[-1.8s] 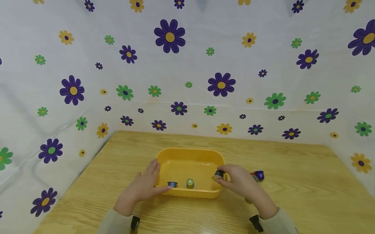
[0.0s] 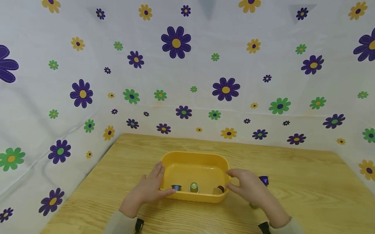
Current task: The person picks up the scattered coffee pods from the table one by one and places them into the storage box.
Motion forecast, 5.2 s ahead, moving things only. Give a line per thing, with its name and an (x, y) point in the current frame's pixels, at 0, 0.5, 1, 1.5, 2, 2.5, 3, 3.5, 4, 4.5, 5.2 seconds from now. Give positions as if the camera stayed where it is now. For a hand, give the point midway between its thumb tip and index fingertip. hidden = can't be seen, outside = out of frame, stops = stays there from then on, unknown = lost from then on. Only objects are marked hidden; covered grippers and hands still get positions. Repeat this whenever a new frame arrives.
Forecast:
blue coffee pod: hidden (273, 214) (273, 214) (273, 214) (273, 214) (272, 211) (272, 211) (272, 211) (272, 199) (261, 190) (243, 182)
right hand: (217, 175) (231, 176) (247, 187) (255, 196) (256, 203) (257, 206) (258, 209) (259, 209) (257, 197) (247, 188) (231, 178)

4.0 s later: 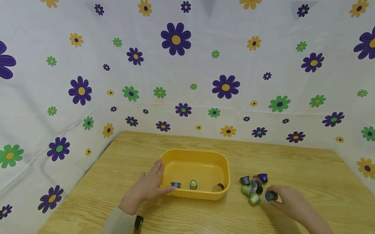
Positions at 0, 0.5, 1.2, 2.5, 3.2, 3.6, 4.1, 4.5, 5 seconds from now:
blue coffee pod: (271, 196) (260, 188) (243, 179) (221, 170) (217, 179) stops
right hand: (256, 194) (246, 185) (230, 176) (211, 168) (210, 168) (212, 169) (219, 168) (226, 167) (242, 166)

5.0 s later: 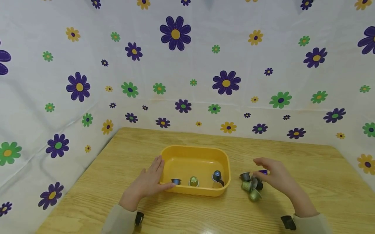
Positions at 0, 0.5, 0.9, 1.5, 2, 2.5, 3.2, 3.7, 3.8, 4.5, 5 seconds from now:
purple coffee pod: (263, 172) (263, 172) (263, 172) (263, 174) (263, 175) (263, 174) (262, 168) (252, 165) (250, 165) (229, 164) (219, 155)
right hand: (243, 163) (250, 166) (251, 167) (252, 171) (252, 174) (252, 174) (250, 167) (241, 165) (239, 164) (220, 163) (211, 155)

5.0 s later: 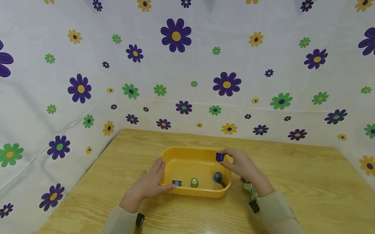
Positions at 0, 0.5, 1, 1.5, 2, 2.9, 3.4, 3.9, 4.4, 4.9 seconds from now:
purple coffee pod: (220, 157) (207, 165) stops
right hand: (212, 156) (209, 153) (210, 155) (219, 158) (230, 162) (243, 167) (244, 168) (244, 170) (244, 171) (245, 173)

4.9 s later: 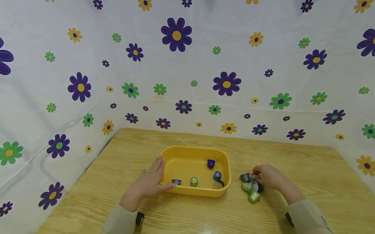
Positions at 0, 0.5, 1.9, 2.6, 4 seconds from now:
red coffee pod: (255, 175) (255, 176) (253, 169) (247, 169) (212, 167)
right hand: (244, 172) (244, 173) (242, 167) (236, 167) (203, 165)

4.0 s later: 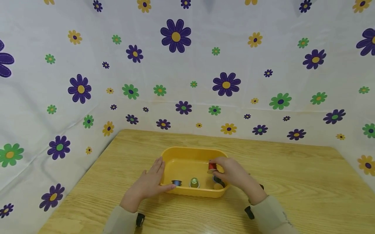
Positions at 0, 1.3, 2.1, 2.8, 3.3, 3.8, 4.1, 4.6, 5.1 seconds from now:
red coffee pod: (212, 167) (208, 180) stops
right hand: (203, 165) (200, 167) (222, 170) (238, 174) (245, 179) (247, 183) (246, 184) (247, 185) (245, 178)

